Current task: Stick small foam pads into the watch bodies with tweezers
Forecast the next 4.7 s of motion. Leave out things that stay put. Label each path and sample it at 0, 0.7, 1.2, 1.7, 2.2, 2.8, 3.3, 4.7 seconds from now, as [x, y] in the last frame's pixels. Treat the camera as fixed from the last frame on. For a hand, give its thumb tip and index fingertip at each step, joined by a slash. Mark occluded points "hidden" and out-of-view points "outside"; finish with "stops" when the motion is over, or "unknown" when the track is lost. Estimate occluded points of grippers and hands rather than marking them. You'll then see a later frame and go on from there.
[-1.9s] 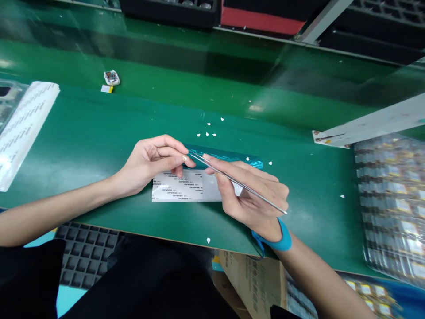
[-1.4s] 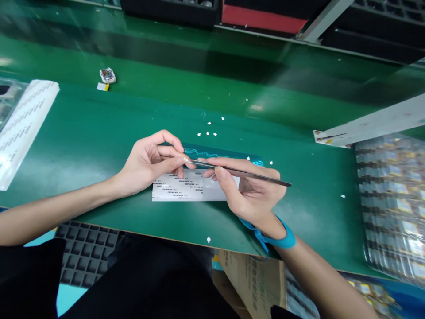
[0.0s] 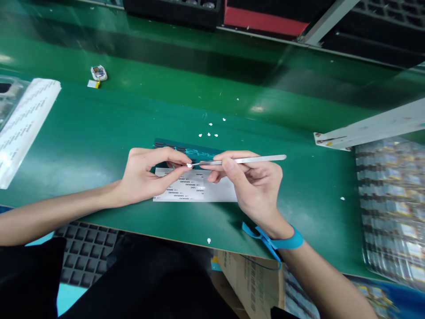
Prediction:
metal tweezers: [239, 160] [241, 163] [238, 171] [229, 171] [244, 171] [241, 165] [238, 165] [235, 157]
tiny white backing tab: [189, 166] [189, 167] [188, 164] [187, 161] [186, 159] [189, 158] [189, 156] [192, 164]
left hand: [191, 165]/[193, 169] [191, 167]/[192, 171] [193, 166]/[188, 169] [190, 155]/[180, 154] [185, 158]/[186, 160] [186, 159]/[191, 160] [185, 156]/[190, 158] [190, 164]/[195, 169]
right hand: [221, 159]/[212, 173] [219, 162]/[211, 176] [213, 168]/[204, 165] [209, 168]/[203, 159] [227, 164]/[218, 161] [226, 159]/[216, 157] [220, 161]/[211, 155] [225, 149]/[210, 159]

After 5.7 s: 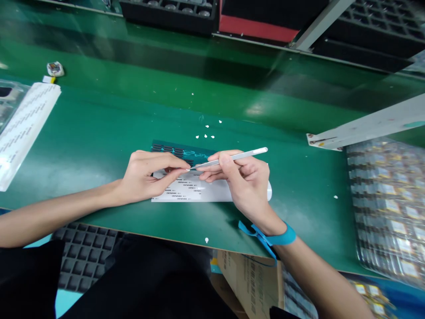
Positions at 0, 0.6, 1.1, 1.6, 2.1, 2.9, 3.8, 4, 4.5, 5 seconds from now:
metal tweezers: [229, 159] [240, 169] [238, 172] [236, 173] [216, 196] [216, 192] [221, 190] [222, 190] [222, 186] [225, 184]
tiny white backing tab: [189, 169] [186, 159] [186, 158] [185, 158] [184, 159] [182, 154] [183, 155] [183, 158] hidden hidden
left hand: [184, 168]/[192, 175] [184, 161]/[187, 163] [184, 159]/[188, 163] [184, 160]/[186, 162] [191, 160]/[185, 165] [191, 156]/[185, 160] [191, 163]/[183, 166] [192, 165]/[185, 167] [192, 169]/[187, 172] [146, 109]/[147, 107]
right hand: [218, 152]/[208, 161] [222, 165]/[212, 159] [220, 167]/[209, 159] [216, 170]/[207, 160] [203, 192]/[194, 178] [202, 185]/[194, 174] [206, 183]/[202, 171] [206, 183]/[200, 169] [205, 181]/[200, 166] [208, 177]/[200, 165]

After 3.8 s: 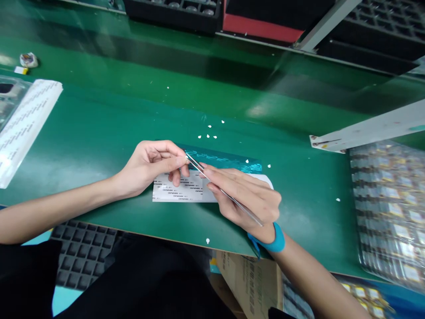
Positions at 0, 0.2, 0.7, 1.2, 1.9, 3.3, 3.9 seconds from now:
metal tweezers: [224, 191] [226, 191] [225, 186] [229, 185] [241, 169] [222, 159] [222, 171]
tiny white backing tab: [187, 155] [186, 158] hidden hidden [204, 139] [203, 182] hidden
left hand: [195, 163]/[186, 166] [196, 165]/[187, 167] [195, 169]/[190, 172] [149, 108]/[149, 106] [171, 137]/[176, 131] [189, 187]/[196, 183] [189, 188]/[195, 188]
right hand: [208, 183]/[206, 171] [208, 184]/[204, 170] [208, 181]/[204, 166] [210, 178]/[204, 165] [222, 165]/[220, 149] [210, 159]/[207, 175] [205, 175]/[208, 185]

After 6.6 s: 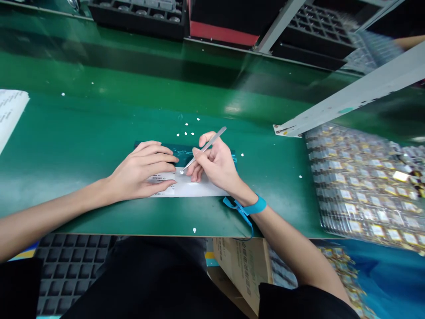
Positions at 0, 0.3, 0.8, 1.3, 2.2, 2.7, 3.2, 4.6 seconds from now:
metal tweezers: [205, 149] [208, 159] [207, 160] [207, 156] [192, 161] [193, 159] [203, 155] [218, 174]
tiny white backing tab: [182, 172] [176, 179] [176, 181] hidden hidden hidden [177, 180] [173, 182]
left hand: [173, 180]/[176, 173] [179, 183]/[176, 179] [177, 180]/[177, 182] [176, 181]/[178, 181] [176, 194]/[174, 193] [177, 194]/[173, 193] [179, 184]/[177, 184] [176, 184]/[170, 193]
right hand: [186, 148]/[200, 146] [190, 152]/[206, 156] [188, 154]/[204, 159] [184, 160]/[196, 159] [184, 170]/[184, 164] [182, 170]/[187, 162] [188, 153]/[201, 155] [190, 178]/[204, 181]

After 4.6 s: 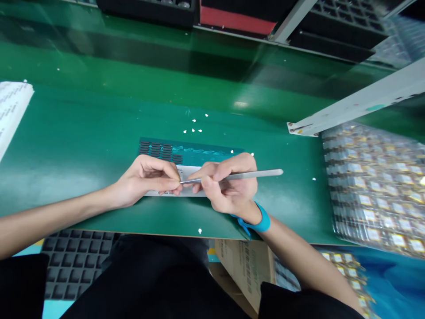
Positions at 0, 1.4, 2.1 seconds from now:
metal tweezers: [231, 176] [229, 151] [225, 151]
tiny white backing tab: [181, 183] [132, 114] hidden
left hand: [184, 185]/[177, 194] [126, 105]/[129, 92] [137, 119]/[134, 95]
right hand: [200, 180]/[215, 184] [207, 149]/[204, 152] [204, 149]/[199, 151]

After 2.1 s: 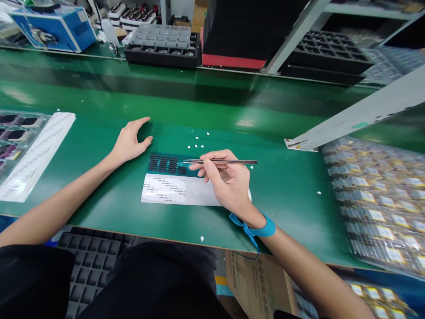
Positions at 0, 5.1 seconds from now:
metal tweezers: [220, 161] [142, 114]
left hand: [150, 137]/[149, 119] [148, 126]/[145, 129]

